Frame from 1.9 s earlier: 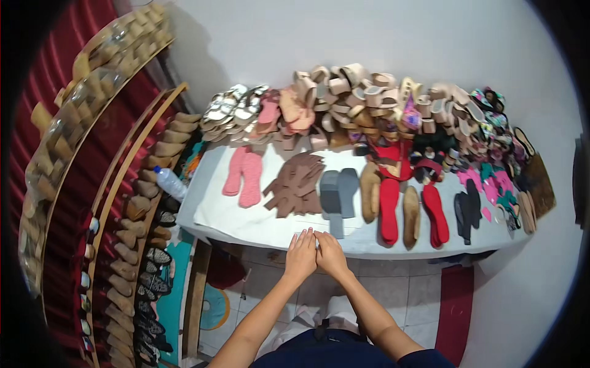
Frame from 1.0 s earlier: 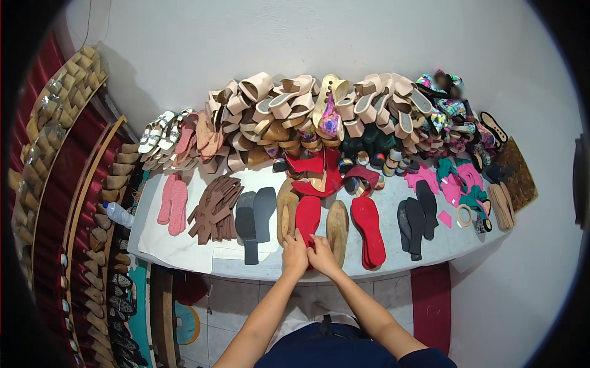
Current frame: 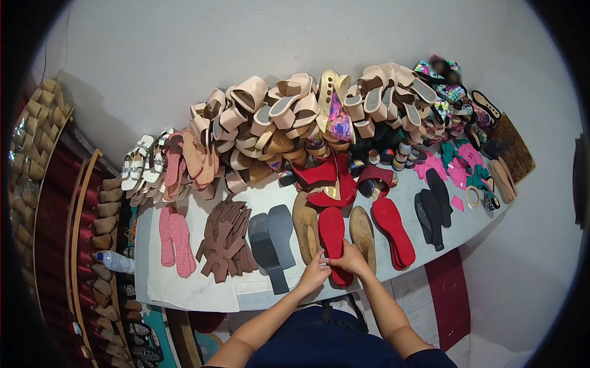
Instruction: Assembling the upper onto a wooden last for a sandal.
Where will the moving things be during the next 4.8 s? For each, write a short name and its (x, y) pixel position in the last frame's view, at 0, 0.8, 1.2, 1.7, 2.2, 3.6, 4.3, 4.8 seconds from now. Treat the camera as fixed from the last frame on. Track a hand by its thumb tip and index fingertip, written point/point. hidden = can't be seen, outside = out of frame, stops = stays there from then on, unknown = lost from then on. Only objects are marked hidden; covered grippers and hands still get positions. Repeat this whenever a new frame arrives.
red insole: (333, 239) (331, 241) (335, 244) (335, 249) (293, 247) (256, 219) (272, 205) (281, 208)
wooden shoe last: (305, 226) (305, 226) (305, 226) (305, 226) (305, 226) (277, 244) (273, 243) (280, 248)
maroon sandal upper strap: (330, 199) (330, 199) (330, 199) (330, 199) (330, 199) (330, 199) (330, 199) (312, 207)
stack of red insoles: (336, 250) (341, 242) (346, 240) (348, 241) (325, 244) stops
left hand: (329, 270)/(322, 251) (342, 267)/(334, 251) (343, 263)/(337, 254) (345, 260)/(329, 254) (286, 245)/(300, 242) (255, 236)/(280, 233) (253, 235)/(282, 236) (261, 238)/(290, 241)
right hand: (327, 262)/(342, 239) (341, 257)/(342, 235) (348, 257)/(340, 237) (350, 248)/(341, 230) (312, 273)/(305, 256) (281, 254)/(290, 234) (345, 213)/(366, 204) (335, 204)/(337, 195)

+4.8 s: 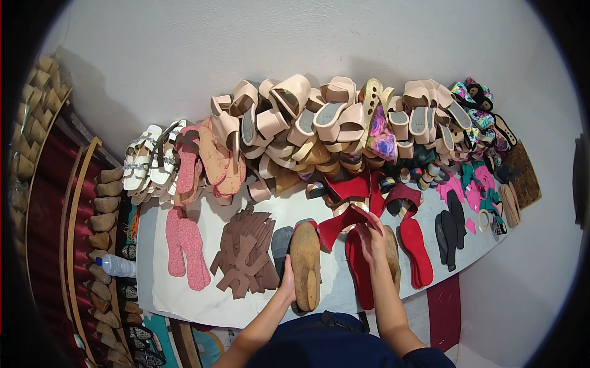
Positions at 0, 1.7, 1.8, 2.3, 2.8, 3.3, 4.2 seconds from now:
red insole: (313, 225) hidden hidden hidden hidden hidden (318, 239)
wooden shoe last: (306, 264) (313, 285) (314, 285) (310, 282) stops
maroon sandal upper strap: (343, 224) (318, 250) (319, 251) (285, 203) (279, 239) (293, 239) (310, 258)
left hand: (286, 253)/(316, 257) (298, 263)/(326, 273) (299, 263)/(326, 273) (289, 268)/(320, 274) (292, 268)/(320, 274) (291, 269)/(318, 271) (281, 271)/(318, 275)
right hand: (368, 224)/(369, 214) (306, 229)/(312, 216) (302, 231)/(305, 216) (314, 197)/(316, 180) (292, 224)/(296, 218) (308, 236)/(316, 228) (339, 267)/(340, 255)

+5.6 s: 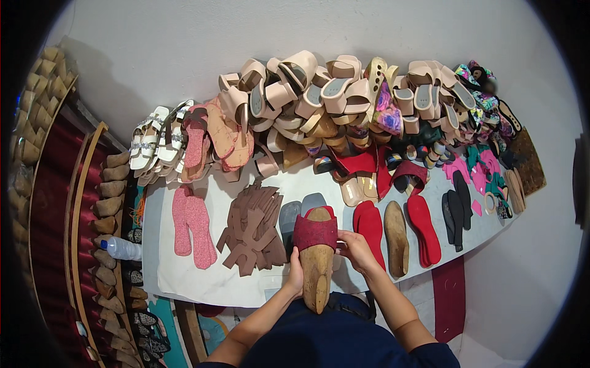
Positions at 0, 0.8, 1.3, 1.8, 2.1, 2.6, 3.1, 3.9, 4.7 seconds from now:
red insole: (329, 212) (338, 212) (324, 211) (320, 215) (314, 216) (312, 217) (306, 218) stops
left hand: (294, 246)/(327, 253) (302, 246)/(328, 250) (306, 244)/(330, 247) (297, 250)/(319, 260) (295, 231)/(306, 229) (299, 231)/(309, 226) (295, 217)/(314, 218) (297, 216)/(313, 217) (309, 231)/(311, 228)
right hand: (339, 232)/(331, 233) (351, 216)/(333, 221) (352, 207)/(335, 208) (332, 207)/(326, 211) (326, 208)/(320, 212) (323, 210)/(317, 214) stops

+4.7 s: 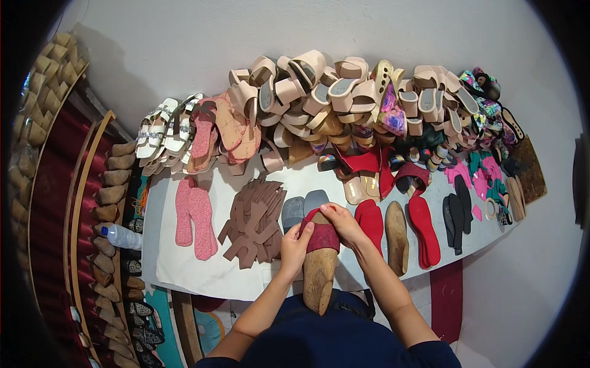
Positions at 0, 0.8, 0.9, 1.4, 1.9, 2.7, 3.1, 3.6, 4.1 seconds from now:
left hand: (311, 225)/(313, 223) (293, 227)/(312, 222) (294, 241)/(308, 232) (304, 260)/(305, 250) (287, 236)/(304, 247) (294, 226)/(299, 224) (304, 222)/(302, 227) (284, 214)/(312, 215) (285, 213)/(313, 215)
right hand: (323, 206)/(318, 210) (328, 205)/(316, 201) (329, 205)/(317, 203) (334, 204)/(323, 205) (322, 206)/(315, 208) (320, 206)/(313, 208) (315, 206)/(309, 206) (317, 206)/(308, 207) (321, 197)/(309, 190)

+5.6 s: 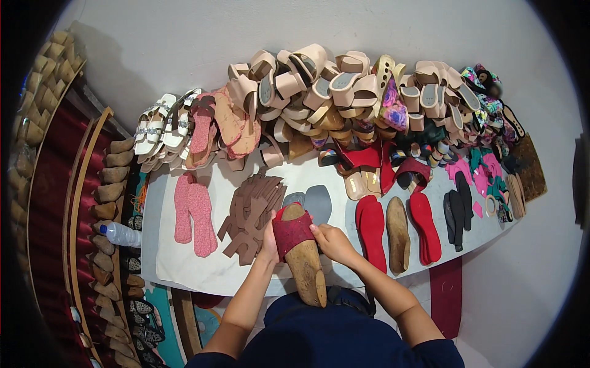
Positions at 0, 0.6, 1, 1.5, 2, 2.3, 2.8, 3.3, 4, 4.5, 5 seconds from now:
red insole: (280, 213) (277, 213) (275, 213) (274, 232) (296, 237) (308, 246) (319, 250) stops
wooden shoe last: (302, 255) (301, 251) (302, 249) (309, 251) (341, 228) (343, 216) stops
maroon sandal upper strap: (293, 231) (290, 228) (289, 227) (264, 205) (288, 210) (303, 221) (317, 225) (315, 228) (319, 228) stops
left hand: (273, 210)/(302, 210) (277, 222)/(296, 214) (262, 220)/(294, 212) (239, 201)/(270, 194) (259, 200)/(295, 193) (275, 206)/(312, 200) (310, 250)/(312, 241) (308, 251)/(313, 248) (300, 247)/(302, 241) (308, 255)/(309, 247) (316, 254)/(317, 246)
right hand: (313, 226)/(317, 238) (307, 266)/(315, 232) (306, 269)/(316, 231) (324, 270)/(317, 233) (342, 244)/(353, 215) (334, 246)/(356, 218) (335, 243)/(331, 246) (330, 248)/(327, 250) (331, 248)/(324, 247) (328, 248)/(323, 249) (331, 247)/(330, 250)

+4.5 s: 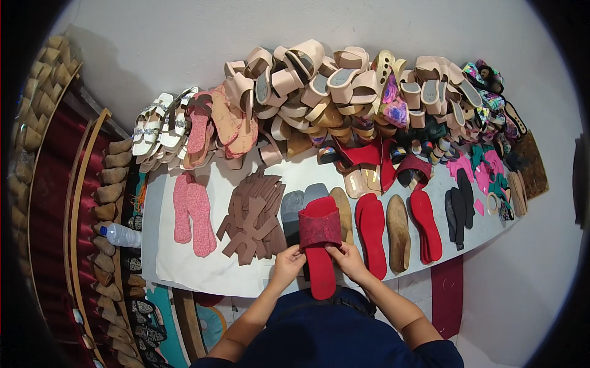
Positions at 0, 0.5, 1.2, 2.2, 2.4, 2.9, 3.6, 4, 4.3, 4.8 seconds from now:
red insole: (320, 253) (321, 253) (315, 255) (312, 259) (309, 258) (310, 257) (318, 252) (324, 250) (319, 250) (319, 248)
maroon sandal upper strap: (320, 228) (321, 230) (313, 232) (307, 235) (304, 235) (305, 234) (318, 226) (319, 221) stops
left hand: (308, 255)/(309, 247) (315, 254)/(316, 245) (286, 213)/(297, 220) (289, 213)/(290, 220) (295, 216)/(285, 220) (299, 215)/(291, 217) (302, 237)/(305, 226) (298, 242)/(296, 224) (303, 239)/(298, 226) (312, 249)/(312, 234)
right hand: (328, 248)/(322, 249) (331, 247)/(330, 249) (319, 250)/(316, 251) (313, 254)/(309, 252) (310, 253)/(312, 255) (311, 250)/(314, 255) (321, 248)/(317, 252) (330, 234)/(319, 247) (325, 237)/(314, 245) (324, 239)/(316, 249)

